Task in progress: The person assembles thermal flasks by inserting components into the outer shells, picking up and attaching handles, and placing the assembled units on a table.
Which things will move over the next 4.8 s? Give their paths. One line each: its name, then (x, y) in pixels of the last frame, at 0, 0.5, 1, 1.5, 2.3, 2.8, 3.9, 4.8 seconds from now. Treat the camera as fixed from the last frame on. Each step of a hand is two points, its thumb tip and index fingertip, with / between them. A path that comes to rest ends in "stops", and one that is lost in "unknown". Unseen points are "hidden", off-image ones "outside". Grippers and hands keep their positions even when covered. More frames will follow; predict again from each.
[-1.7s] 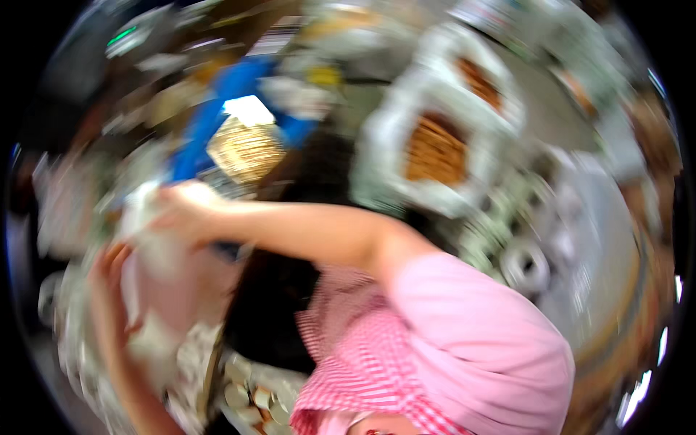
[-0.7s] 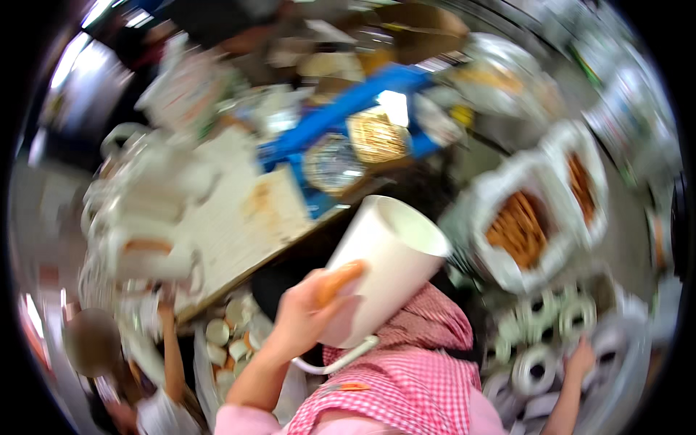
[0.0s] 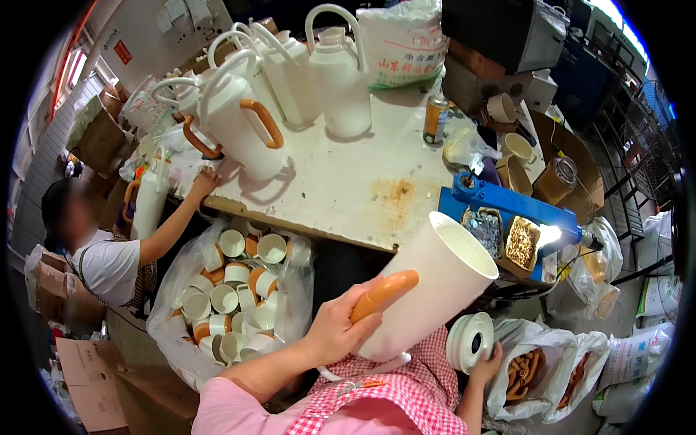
white thermal flask shell with orange handle: (426, 288) (442, 303) (448, 308) (415, 301) (243, 151) stops
white thermal flask shell: (341, 87) (341, 87) (341, 87) (341, 87) (341, 87) (336, 93) (386, 342) (398, 335)
round white flask base: (470, 343) (534, 278) (503, 292) (494, 265) hidden hidden hidden hidden
left hand: (378, 312)/(379, 288) (369, 329)/(375, 312) (388, 354)/(398, 333) (377, 332)/(378, 291) (298, 156)/(313, 123) (314, 56)/(321, 45) (316, 290)/(320, 282) (331, 284)/(336, 278)
right hand: (489, 350)/(496, 344) (525, 322)/(542, 291) (494, 332)/(511, 292) (569, 268)/(555, 250) (489, 300)/(484, 298) (431, 295)/(428, 288) (516, 243)/(518, 243) (521, 231)/(521, 227)

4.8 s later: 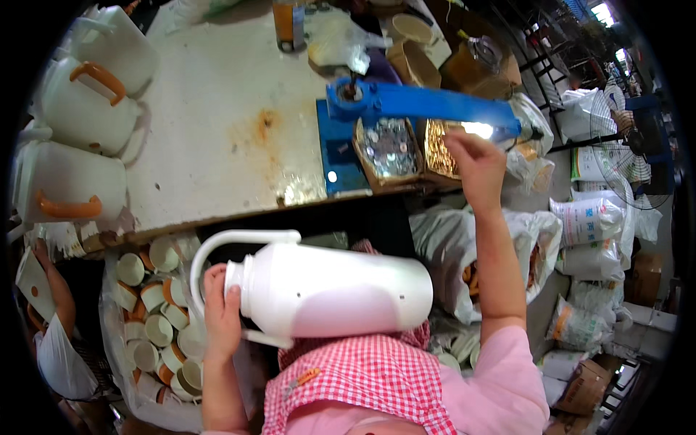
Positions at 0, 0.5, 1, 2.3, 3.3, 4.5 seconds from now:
white thermal flask shell: (332, 291) (330, 292) (329, 300) (327, 301) (330, 296) (267, 287)
small brass rivet: (446, 137) (345, 82) (339, 81) stops
left hand: (232, 284)/(234, 270) (234, 288)/(237, 273) (235, 302)/(230, 285) (237, 305)/(234, 290) (238, 303)/(232, 286) (165, 317)/(161, 295)
right hand: (444, 139)/(442, 133) (358, 70)/(350, 67) (338, 192)/(341, 180) (348, 196)/(338, 191) (343, 202)/(336, 198) (397, 191)/(389, 183)

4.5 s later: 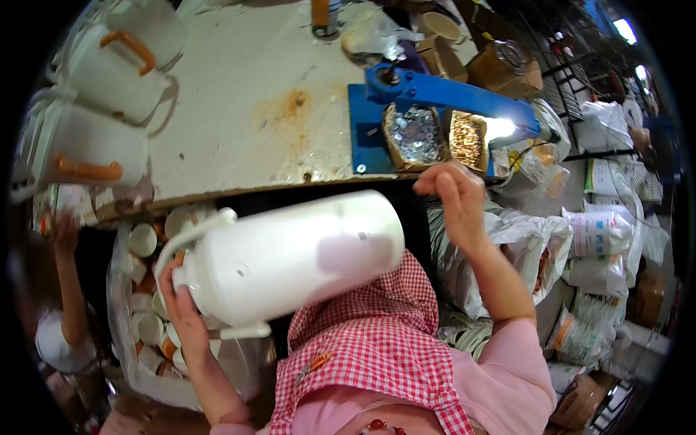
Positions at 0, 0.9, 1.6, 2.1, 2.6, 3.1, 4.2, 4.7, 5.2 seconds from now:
white thermal flask shell: (291, 259) (308, 91) (429, 101) (430, 102) (432, 106) (428, 106) (380, 71) (409, 79) (436, 91)
orange plastic handle: hidden hidden hidden hidden hidden hidden (492, 245) (537, 253) (401, 305)
left hand: (182, 281)/(179, 259) (126, 124)/(141, 113) (301, 76)/(304, 75) (299, 75)/(309, 77) (307, 74)/(313, 76) (308, 81)/(312, 79) (334, 40)/(327, 13) (350, 54)/(348, 24) (420, 84)/(402, 38)
right hand: (431, 174)/(423, 167) (414, 80)/(410, 68) (517, 119)/(513, 109) (514, 115)/(510, 109) (518, 115)/(511, 109) (509, 118)/(504, 113) (487, 244)/(493, 244) (532, 249)/(537, 250) (424, 304)/(415, 286)

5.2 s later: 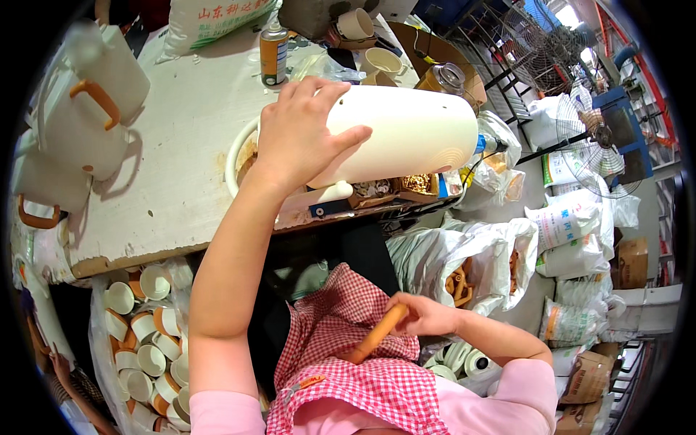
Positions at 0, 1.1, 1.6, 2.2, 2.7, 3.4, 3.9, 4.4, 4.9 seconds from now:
white thermal flask shell: (375, 133) (374, 146) (371, 151) (378, 147) (375, 141) (399, 132) (333, 136) (227, 256) (230, 275)
orange plastic handle: (377, 333) (425, 108) (410, 104) (376, 84) (370, 84) (408, 79) (322, 49) (172, 210) (183, 227)
left hand: (360, 129)/(341, 87) (359, 134)/(343, 91) (358, 139)/(343, 92) (360, 136)/(342, 95) (358, 138)/(342, 90) (390, 87)/(373, 74) (304, 65)/(286, 61) (158, 243)/(149, 239) (177, 257)/(165, 248)
right hand: (400, 328)/(387, 313) (372, 75)/(383, 88) (360, 79)/(377, 90) (352, 106)/(380, 81) (353, 107)/(377, 81) (460, 127)/(446, 120) (431, 180)/(427, 182) (414, 175)/(415, 173) (404, 171)/(408, 165)

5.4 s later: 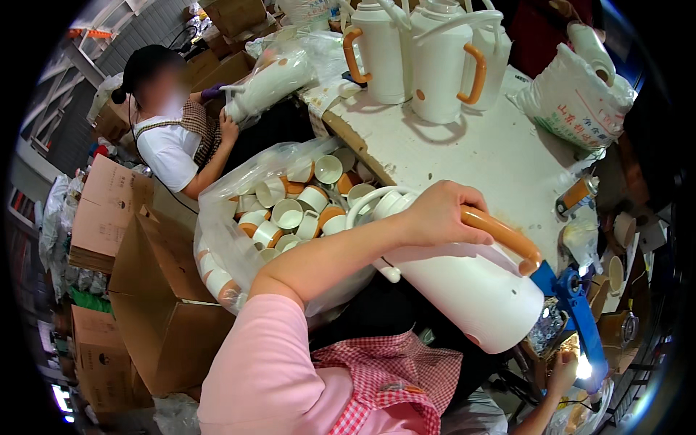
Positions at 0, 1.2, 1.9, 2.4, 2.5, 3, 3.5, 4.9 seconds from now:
white thermal flask shell: (462, 277) (474, 280) (477, 285) (470, 284) (467, 285) (462, 281) (464, 283) (559, 265)
orange plastic handle: (498, 232) (477, 224) (481, 227) (476, 218) (472, 218) (467, 204) (466, 212) (577, 201)
left hand: (483, 244)/(479, 226) (454, 227)/(450, 200) (459, 228)/(450, 200) (452, 221)/(445, 196) (447, 218)/(440, 193) (442, 202)/(437, 179) (439, 211)/(432, 186) (560, 198)/(559, 178)
right hand: (560, 354)/(562, 357) (587, 275)/(583, 269) (587, 275)/(584, 269) (584, 272)/(587, 266) (590, 297)/(592, 293) (536, 323)/(539, 316) (547, 328)/(548, 324) (577, 312)/(575, 294)

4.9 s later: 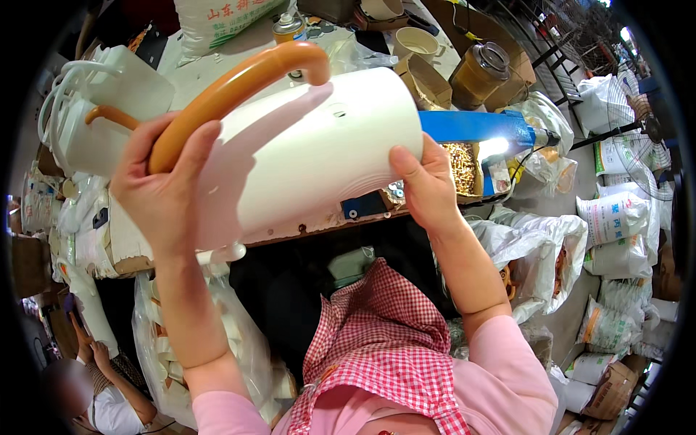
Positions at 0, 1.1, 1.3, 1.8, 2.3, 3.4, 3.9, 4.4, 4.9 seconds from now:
white thermal flask shell: (299, 158) (325, 148) (322, 148) (332, 155) (329, 159) (308, 290) (421, 303) (424, 320) (422, 313)
orange plastic handle: (231, 89) (304, 63) (293, 61) (315, 86) (318, 93) (207, 343) (368, 318) (384, 343) (383, 344)
round white flask base: hidden hidden hidden hidden hidden hidden (553, 296) (480, 285) (488, 285)
left hand: (205, 125)/(183, 115) (306, 76)/(283, 66) (312, 67)/(297, 71) (333, 94)/(307, 97) (333, 102)/(306, 96) (236, 345)/(232, 309) (371, 334)/(370, 300) (383, 358)/(383, 335) (377, 361)/(375, 337)
right hand: (397, 147)/(376, 129) (404, 130)/(381, 128) (390, 127)/(368, 128) (385, 122)/(363, 122) (388, 124)/(366, 122) (486, 338)/(499, 342) (542, 321)/(553, 310) (473, 330)/(487, 290) (536, 238)/(506, 216)

